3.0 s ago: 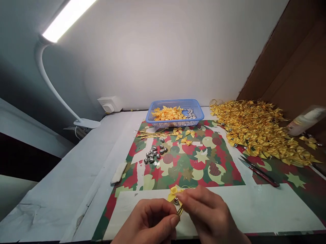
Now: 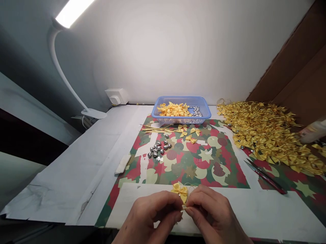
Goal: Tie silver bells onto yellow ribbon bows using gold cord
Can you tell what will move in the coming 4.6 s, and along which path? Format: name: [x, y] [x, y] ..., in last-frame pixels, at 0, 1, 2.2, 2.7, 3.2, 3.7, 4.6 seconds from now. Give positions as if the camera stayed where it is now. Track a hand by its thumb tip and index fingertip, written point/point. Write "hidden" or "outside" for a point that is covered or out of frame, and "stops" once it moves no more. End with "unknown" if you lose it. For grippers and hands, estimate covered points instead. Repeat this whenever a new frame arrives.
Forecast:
left hand: [182, 212]/[187, 215] [176, 207]/[185, 216] [180, 213]/[183, 227] [175, 214]/[182, 230] [181, 208]/[183, 225] [181, 209]/[183, 222] [172, 198]/[174, 210]
right hand: [190, 208]/[189, 215] [190, 208]/[187, 215] [188, 211]/[182, 215] [188, 209]/[179, 212] [190, 208]/[185, 217] [192, 206]/[187, 218] [195, 192]/[191, 200]

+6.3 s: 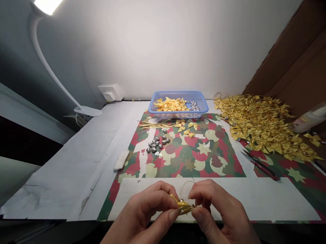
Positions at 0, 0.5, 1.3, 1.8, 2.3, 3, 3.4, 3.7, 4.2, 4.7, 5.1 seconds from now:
yellow ribbon bow with silver bell: [184, 205] [182, 204] [178, 207] [179, 205] [178, 201] [177, 199] [175, 195] [176, 233] [172, 200] [175, 196] [177, 192]
gold cord piece: [184, 210] [179, 207] [177, 211] [176, 205] [176, 202] [180, 206] [180, 204] [179, 240] [180, 207] [181, 195] [181, 192]
left hand: [181, 209]/[183, 220] [175, 211]/[182, 228] [174, 212]/[182, 229] unknown
right hand: [194, 207]/[189, 205] [189, 207]/[185, 207] [188, 209]/[182, 214] [187, 207]/[184, 217] [186, 203]/[183, 211] [191, 196]/[184, 198] [248, 175]/[238, 170] [179, 208]/[174, 230] unknown

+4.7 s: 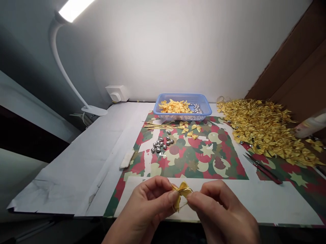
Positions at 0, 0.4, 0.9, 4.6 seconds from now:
yellow ribbon bow with silver bell: [182, 192] [182, 189] [184, 193] [181, 202]
gold cord piece: [187, 192] [187, 189] [188, 191] [188, 214]
left hand: [181, 190]/[173, 194] [179, 189]/[173, 185] [183, 191]/[176, 192] [182, 199]/[174, 207]

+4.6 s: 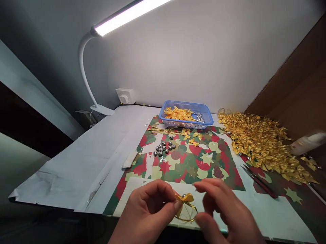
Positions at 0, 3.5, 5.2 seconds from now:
gold cord piece: [191, 213] [184, 203] [194, 219]
left hand: [186, 199]/[177, 205] [185, 197]/[184, 201] [190, 198]/[188, 206]
right hand: [204, 208]/[197, 193] [190, 203]/[186, 213] [212, 206]/[206, 192]

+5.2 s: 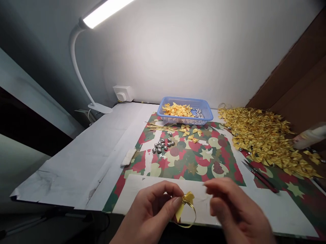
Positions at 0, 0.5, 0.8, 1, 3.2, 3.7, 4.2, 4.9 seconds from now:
yellow ribbon bow with silver bell: [185, 202] [185, 197] [184, 196] [185, 198] [180, 185] [180, 191] [180, 193] [181, 195]
gold cord piece: [191, 216] [183, 214] [178, 202] [182, 214] [179, 189] [180, 190] [180, 192] hidden
left hand: [187, 195]/[185, 203] [179, 198]/[185, 184] unknown
right hand: [209, 203]/[204, 189] [191, 202]/[193, 214] [190, 200]/[191, 213] [188, 201]/[190, 215] [190, 199]/[181, 203] [192, 195]/[183, 194] [189, 196]/[184, 203] [186, 196]/[177, 192]

